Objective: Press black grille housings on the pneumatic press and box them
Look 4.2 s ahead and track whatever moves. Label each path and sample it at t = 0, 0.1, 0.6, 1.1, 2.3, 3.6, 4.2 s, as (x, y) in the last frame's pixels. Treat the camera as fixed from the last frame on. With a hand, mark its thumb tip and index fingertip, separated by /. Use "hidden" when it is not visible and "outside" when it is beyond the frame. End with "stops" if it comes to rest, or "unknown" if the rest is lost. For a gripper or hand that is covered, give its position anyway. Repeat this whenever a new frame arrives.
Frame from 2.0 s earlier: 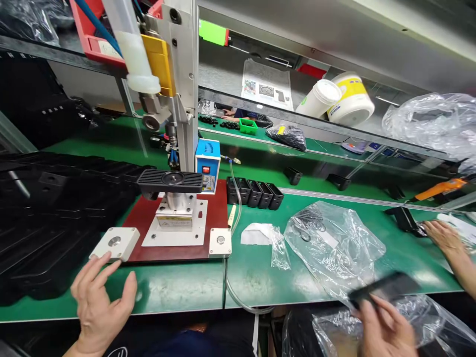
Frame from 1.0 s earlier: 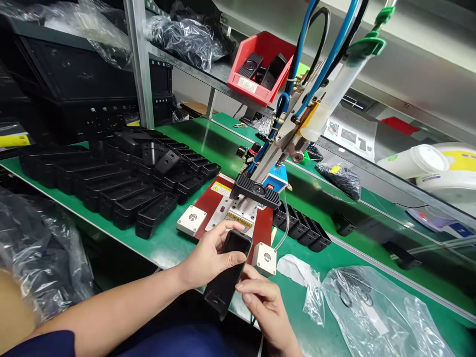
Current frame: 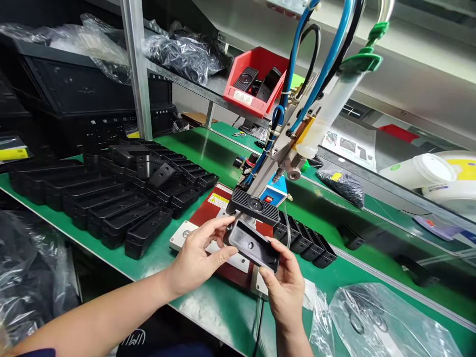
black plastic housing shell: (252, 245) (251, 246) (216, 319) (246, 269) (258, 204) (258, 204) (265, 203)
left hand: (234, 247)/(231, 219) (234, 249)/(232, 219) (247, 291)/(252, 243) (239, 276)/(241, 246) (247, 188)/(252, 186) (241, 183)/(249, 185) (246, 179)/(254, 181)
right hand: (262, 264)/(273, 245) (257, 267)/(269, 249) (246, 294)/(245, 269) (282, 270)/(273, 279) (285, 203)/(269, 196) (288, 210)/(271, 208) (301, 204)/(282, 196)

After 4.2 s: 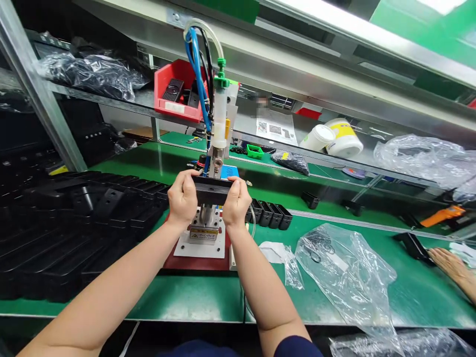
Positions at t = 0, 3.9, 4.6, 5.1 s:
black plastic housing shell: (212, 190) hidden hidden (262, 191)
black ribbed grille cover: hidden outside outside (169, 264)
left hand: (188, 175)/(199, 176) outside unknown

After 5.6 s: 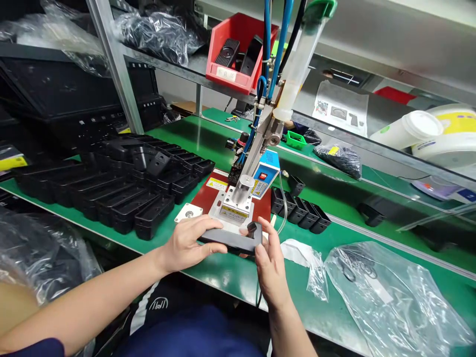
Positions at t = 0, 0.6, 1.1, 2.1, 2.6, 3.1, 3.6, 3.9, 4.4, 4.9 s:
black ribbed grille cover: (231, 239) (252, 176) (247, 180) stops
thin black rubber ring: hidden hidden hidden hidden hidden (343, 259) (250, 177) stops
left hand: (224, 247)/(222, 227) (240, 169)/(240, 164) (235, 170)/(239, 171) (197, 240)/(198, 234) (199, 240)/(200, 240) (199, 241)/(202, 241) (192, 238)/(199, 238) (192, 238)/(199, 238) (190, 230)/(193, 227) (195, 225)/(195, 219)
right hand: (256, 246)/(257, 220) (265, 183)/(271, 171) (260, 185)/(257, 180) (339, 268)/(336, 277) (341, 270)/(347, 272) (345, 262)/(343, 268) (252, 182)/(248, 184) (244, 184)/(245, 175) (267, 217)/(270, 201) (263, 255)/(266, 244)

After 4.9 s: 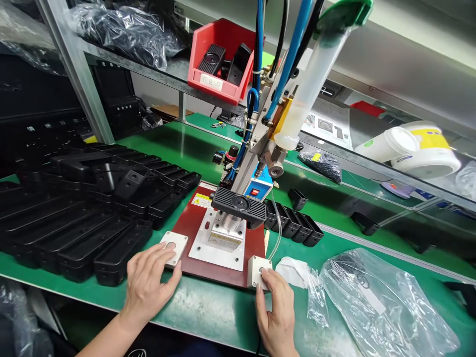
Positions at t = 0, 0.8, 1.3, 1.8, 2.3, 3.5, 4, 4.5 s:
right hand: (260, 287)/(262, 273) (285, 269)/(283, 270) stops

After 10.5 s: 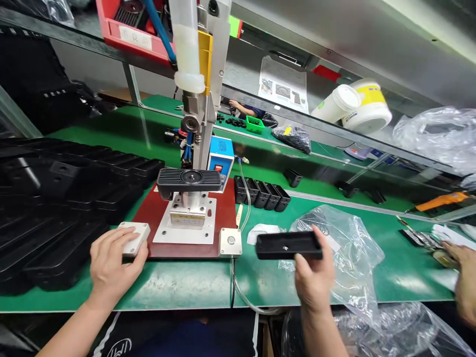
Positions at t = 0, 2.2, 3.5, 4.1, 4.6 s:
black plastic housing shell: (289, 245) (199, 278) (195, 176) stops
left hand: (145, 241)/(141, 234) (185, 291)/(193, 243) (169, 161)/(184, 159) (169, 165)/(185, 161) (170, 165)/(181, 159)

